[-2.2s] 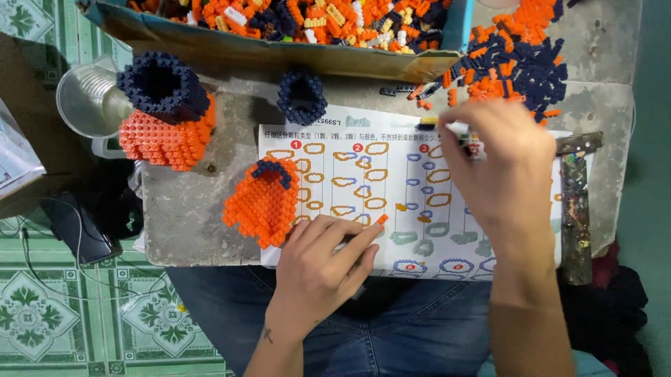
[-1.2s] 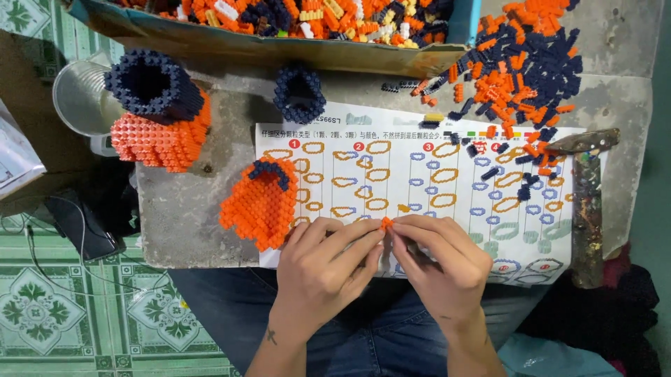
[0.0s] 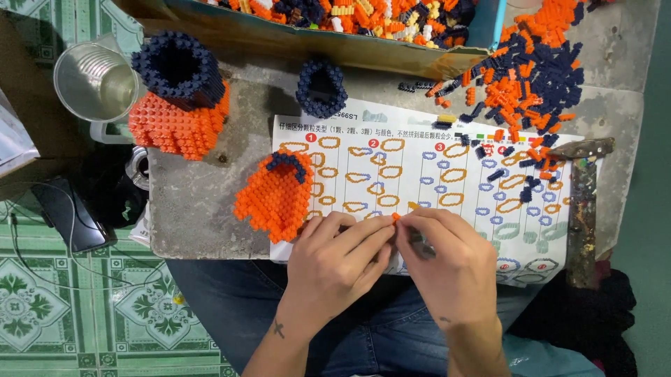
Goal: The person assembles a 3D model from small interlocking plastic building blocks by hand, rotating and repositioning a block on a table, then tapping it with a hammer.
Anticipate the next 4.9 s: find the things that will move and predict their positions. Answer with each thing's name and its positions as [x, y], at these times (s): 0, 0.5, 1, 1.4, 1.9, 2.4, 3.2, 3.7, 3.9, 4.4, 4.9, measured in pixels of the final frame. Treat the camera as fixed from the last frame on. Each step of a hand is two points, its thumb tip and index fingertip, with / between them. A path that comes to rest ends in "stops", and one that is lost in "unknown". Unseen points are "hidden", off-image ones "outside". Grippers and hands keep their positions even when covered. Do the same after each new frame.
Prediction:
small orange block assembly: [395, 218] [395, 217] [381, 228] [387, 231] [381, 221] stops
right hand: [403, 231]/[406, 219] [405, 232]/[400, 219] [410, 253]/[409, 231] [524, 201]/[530, 184] [537, 162]/[545, 151] [425, 250]/[421, 236] [406, 255]/[404, 245] [405, 255]/[401, 246] [405, 256]/[402, 247] [405, 255]/[404, 247] [409, 257]/[402, 240]

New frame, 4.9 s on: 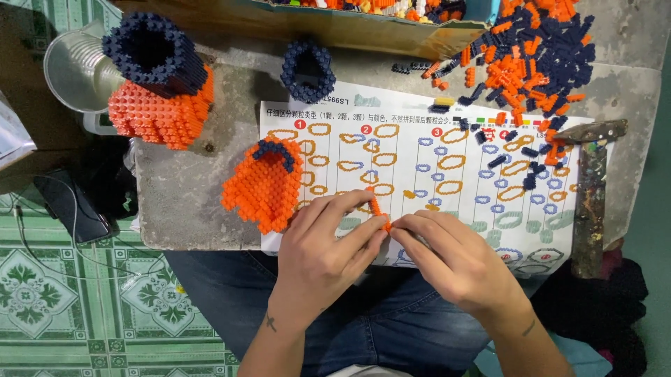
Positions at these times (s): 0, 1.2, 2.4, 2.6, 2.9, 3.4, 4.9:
right hand: [404, 246]/[396, 229] [497, 126]/[502, 110] [402, 234]/[403, 224] [401, 237]/[400, 225] [401, 236]/[401, 226] [399, 240]/[395, 225] [520, 128]/[521, 116]

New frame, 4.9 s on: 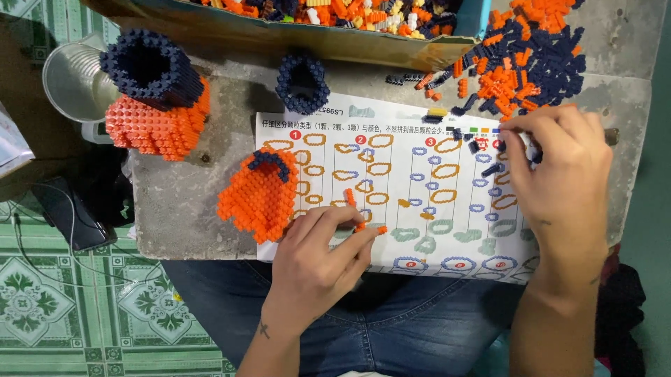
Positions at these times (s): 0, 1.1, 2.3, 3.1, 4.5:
small orange block assembly: [360, 222] [359, 220] [358, 221] [364, 221] [376, 232]
left hand: [365, 244]/[372, 229] [366, 242]/[371, 225] [364, 245]/[369, 224] [368, 239]/[368, 223] outside
right hand: [512, 137]/[511, 127] [401, 226]/[394, 213] [392, 242]/[385, 227] [398, 242]/[388, 223] [396, 243]/[398, 228]

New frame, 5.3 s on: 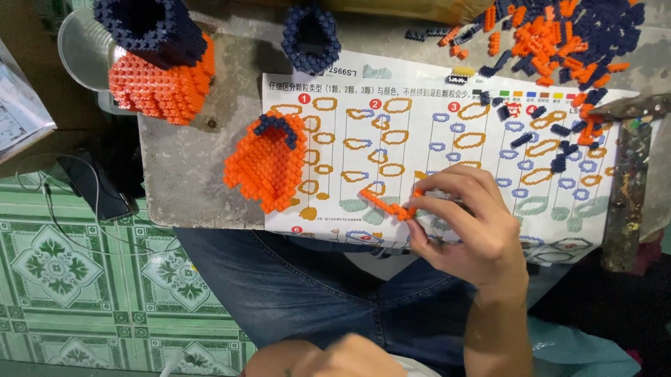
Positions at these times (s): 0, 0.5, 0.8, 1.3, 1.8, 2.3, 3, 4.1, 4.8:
small orange block assembly: [392, 208] [390, 206] [393, 206] [390, 206] [393, 208] [400, 207] [406, 247] [393, 231] [392, 235]
small orange brick: hidden hidden hidden hidden hidden hidden [510, 165] [405, 249] hidden
left hand: [342, 356]/[340, 373] [366, 217]/[368, 204] [382, 216]/[377, 198] [378, 216]/[375, 196] [374, 214]/[375, 193] [374, 222]/[377, 210] [384, 272]/[383, 261] [391, 267]/[388, 249] [392, 265]/[388, 250]
right hand: [412, 223]/[413, 205] [410, 218]/[410, 201] [407, 216]/[410, 201] [398, 217]/[407, 202] [404, 219]/[409, 204] [563, 104]/[568, 85] [503, 179]/[517, 151] [411, 258]/[414, 245] [406, 254]/[412, 243]

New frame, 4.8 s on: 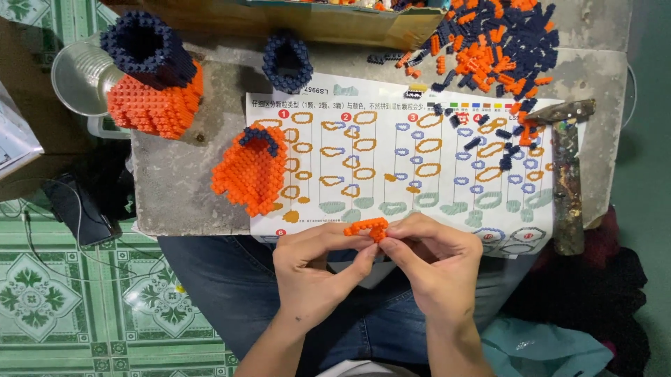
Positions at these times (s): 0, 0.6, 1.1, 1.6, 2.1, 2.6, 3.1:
small orange block assembly: [371, 228] [354, 212] [350, 203] [352, 208] [358, 211] [383, 220] [368, 204]
left hand: [373, 256]/[368, 241] [363, 246]/[351, 234] [357, 242]/[353, 222] [360, 244]/[354, 225] [362, 241]/[356, 220] [361, 248]/[370, 231] [354, 226]/[351, 200]
right hand: [386, 247]/[390, 234] [481, 153]/[481, 138] [503, 132]/[500, 120] [386, 245]/[385, 230] [379, 240]/[374, 228] [412, 240]/[423, 202] [381, 219]/[377, 202]

